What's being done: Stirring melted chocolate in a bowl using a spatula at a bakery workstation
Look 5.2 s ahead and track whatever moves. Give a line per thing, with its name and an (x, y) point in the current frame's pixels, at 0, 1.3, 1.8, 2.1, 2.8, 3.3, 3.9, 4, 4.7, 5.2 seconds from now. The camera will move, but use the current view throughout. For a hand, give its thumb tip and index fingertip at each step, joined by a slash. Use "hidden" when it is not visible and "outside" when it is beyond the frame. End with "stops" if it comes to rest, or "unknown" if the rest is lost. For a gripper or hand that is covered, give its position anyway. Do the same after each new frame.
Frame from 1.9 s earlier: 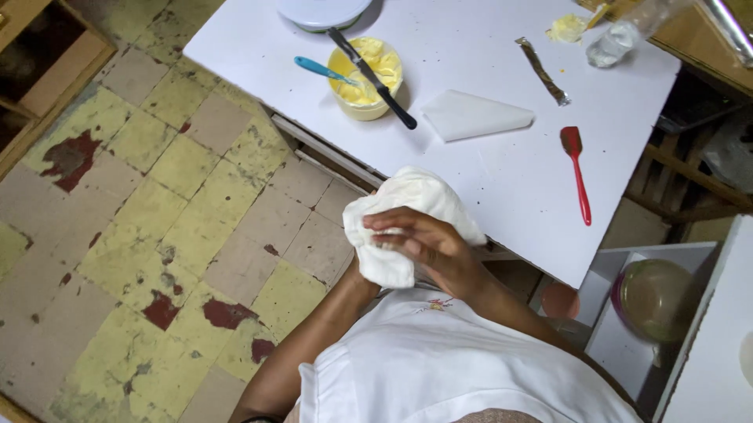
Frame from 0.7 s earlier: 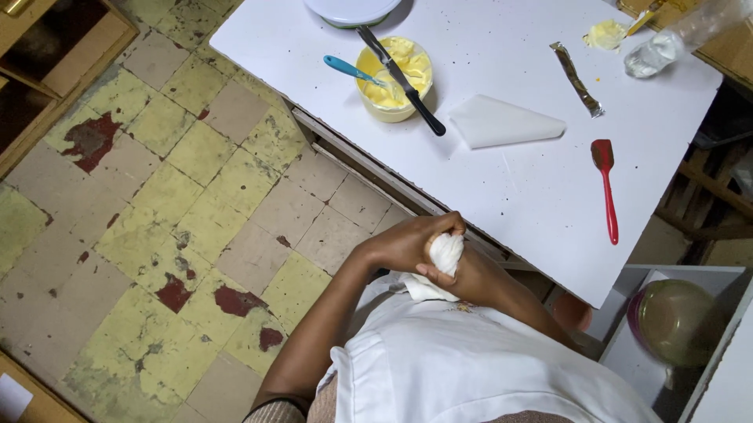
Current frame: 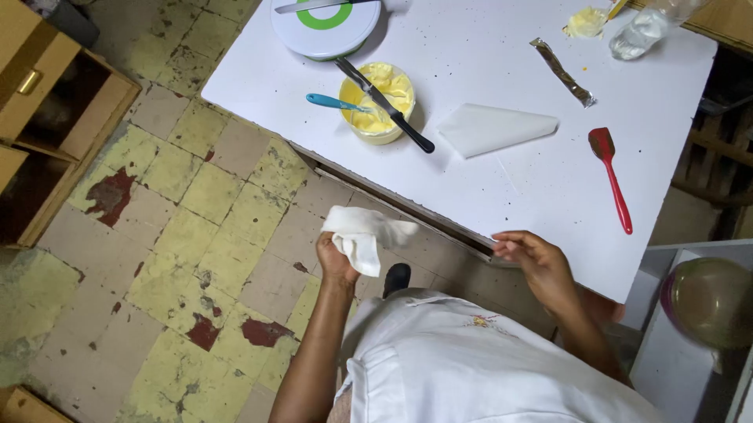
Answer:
white cloth: (362, 234) (287, 94) stops
left hand: (343, 226)/(348, 214) (291, 253)/(298, 250) (183, 295)/(192, 289) (143, 254)/(147, 249) (164, 171)/(175, 167) (12, 61)/(24, 59) (125, 23)/(131, 24) (141, 1)/(147, 3) outside outside
right hand: (507, 245)/(496, 236) (465, 201)/(454, 198) (274, 167)/(268, 168) (269, 161)/(263, 164) (277, 145)/(275, 149) (178, 52)/(166, 49) outside outside outside outside

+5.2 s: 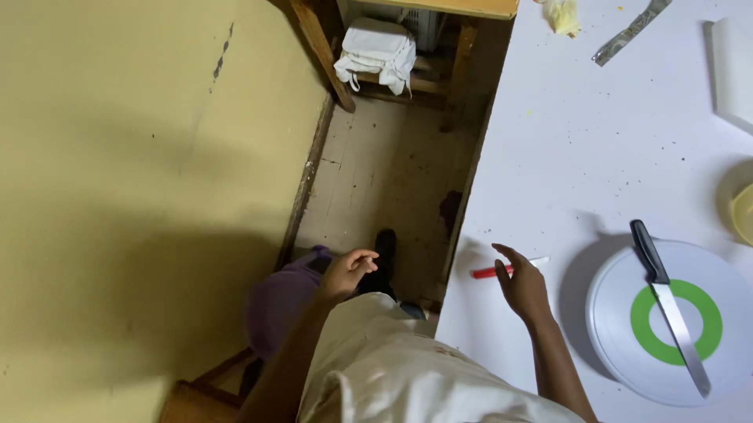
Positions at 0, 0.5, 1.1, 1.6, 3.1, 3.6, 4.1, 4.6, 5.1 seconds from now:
left hand: (369, 260)/(376, 254) (365, 83)/(370, 85) (378, 60)/(389, 86) (491, 203)/(487, 219) outside outside outside outside outside
right hand: (499, 264)/(494, 246) (477, 223)/(499, 204) (486, 224)/(498, 193) (494, 279)/(517, 258) unknown

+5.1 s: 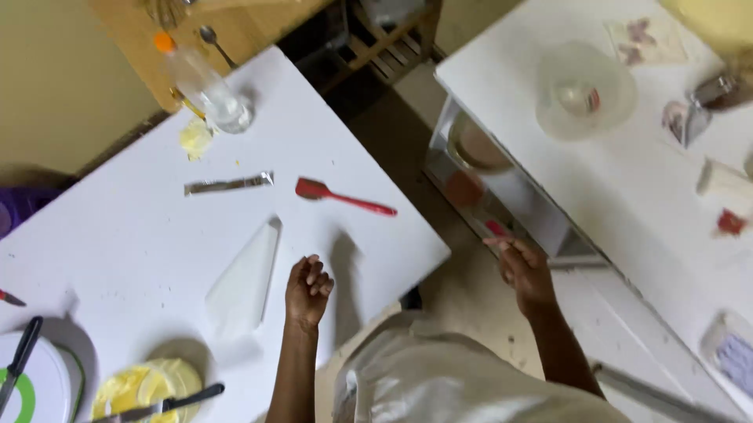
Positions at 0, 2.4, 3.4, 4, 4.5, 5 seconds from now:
red silicone spatula: (341, 197) hidden (350, 198) (315, 188) (343, 145) (360, 163)
glass jug of melted chocolate: hidden hidden (370, 106) (325, 151) (323, 156) (353, 183)
left hand: (306, 258)/(316, 258) (327, 124)/(324, 125) (393, 193)/(362, 220) (370, 190)/(371, 197) (377, 162)/(362, 177) (389, 200)/(381, 219)
right hand: (504, 247)/(487, 242) (295, 85)/(296, 86) (407, 121)/(417, 126) (378, 168)/(375, 152) (380, 130)/(352, 115) (377, 155)/(387, 145)

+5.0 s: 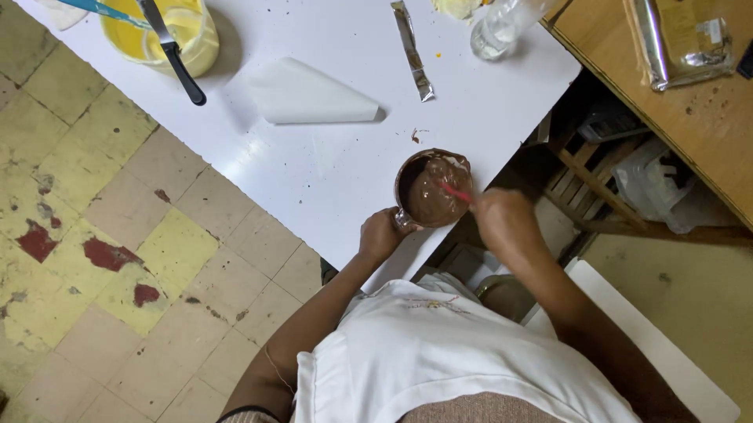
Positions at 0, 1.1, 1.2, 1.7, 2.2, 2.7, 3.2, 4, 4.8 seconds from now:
red silicone spatula: (456, 193) (441, 201) (419, 215) (394, 222) (392, 212) (383, 234) (382, 246) (395, 250) (392, 259)
glass jug of melted chocolate: (433, 188) (421, 191) (409, 193) (385, 202) (379, 200) (378, 212) stops
left hand: (422, 230)/(400, 224) (404, 229)/(383, 213) (390, 233)/(371, 218) (372, 246)/(359, 251) (372, 244)/(362, 255) (382, 262)/(375, 269) (384, 260)/(378, 266) stops
right hand: (468, 210)/(481, 219) (479, 185)/(469, 216) (440, 201)/(444, 231) (396, 217)/(411, 239) (403, 205)/(422, 231) (397, 206)/(412, 236) (387, 214)/(401, 242) (394, 218)/(413, 245) (384, 248)/(411, 259)

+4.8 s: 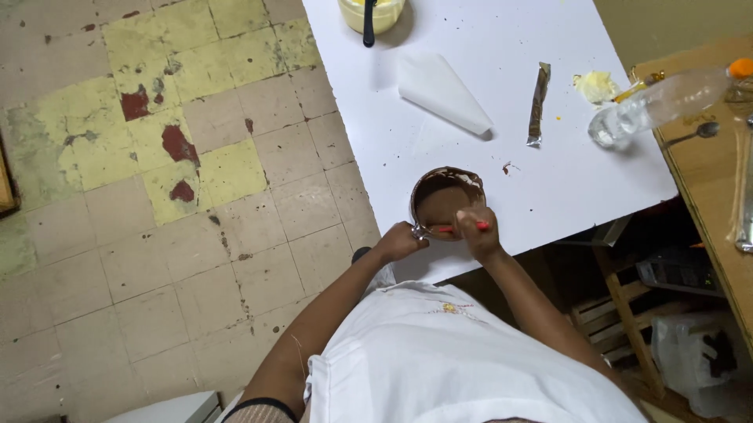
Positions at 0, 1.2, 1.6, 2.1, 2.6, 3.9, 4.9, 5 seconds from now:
red silicone spatula: (453, 228) (475, 206) (473, 197) (490, 205) (434, 187) (479, 225) (506, 231) (524, 232)
left hand: (431, 243)/(417, 250) (430, 243)/(413, 252) (430, 244)/(412, 252) (431, 243)/(412, 252) (432, 246)/(415, 252) (429, 243)/(415, 253) (424, 243)/(406, 240) (423, 243)/(405, 240)
right hand: (452, 214)/(468, 237) (491, 185)/(493, 215) (488, 179)/(489, 217) (537, 170)/(522, 200) (410, 189)/(428, 207) (511, 235)/(498, 227) (546, 236)/(549, 254) (570, 236)/(571, 257)

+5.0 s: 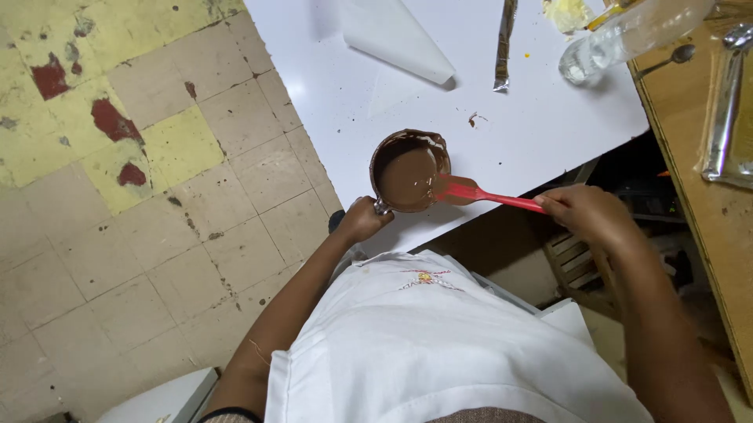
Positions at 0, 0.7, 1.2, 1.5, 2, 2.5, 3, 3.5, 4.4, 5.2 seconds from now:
red silicone spatula: (492, 197) (516, 192) (472, 158) (464, 151) (451, 130) (509, 139) (509, 149) (489, 147) (510, 191) (426, 197)
left hand: (389, 216)/(369, 216) (400, 216)/(384, 226) (389, 219)/(387, 215) (386, 222)/(385, 217) (385, 223)/(381, 224) (387, 219)/(381, 218) (385, 219)/(397, 217) (387, 219)/(396, 220) (393, 216)/(383, 224) (395, 217)/(383, 227)
right hand: (539, 200)/(541, 220) (571, 208)/(555, 200) (506, 175)/(495, 173) (498, 163)/(489, 163) (487, 136)/(479, 139) (548, 145)/(548, 157) (548, 152)/(549, 168) (517, 163)/(530, 157) (569, 204)/(545, 198) (456, 205)/(459, 208)

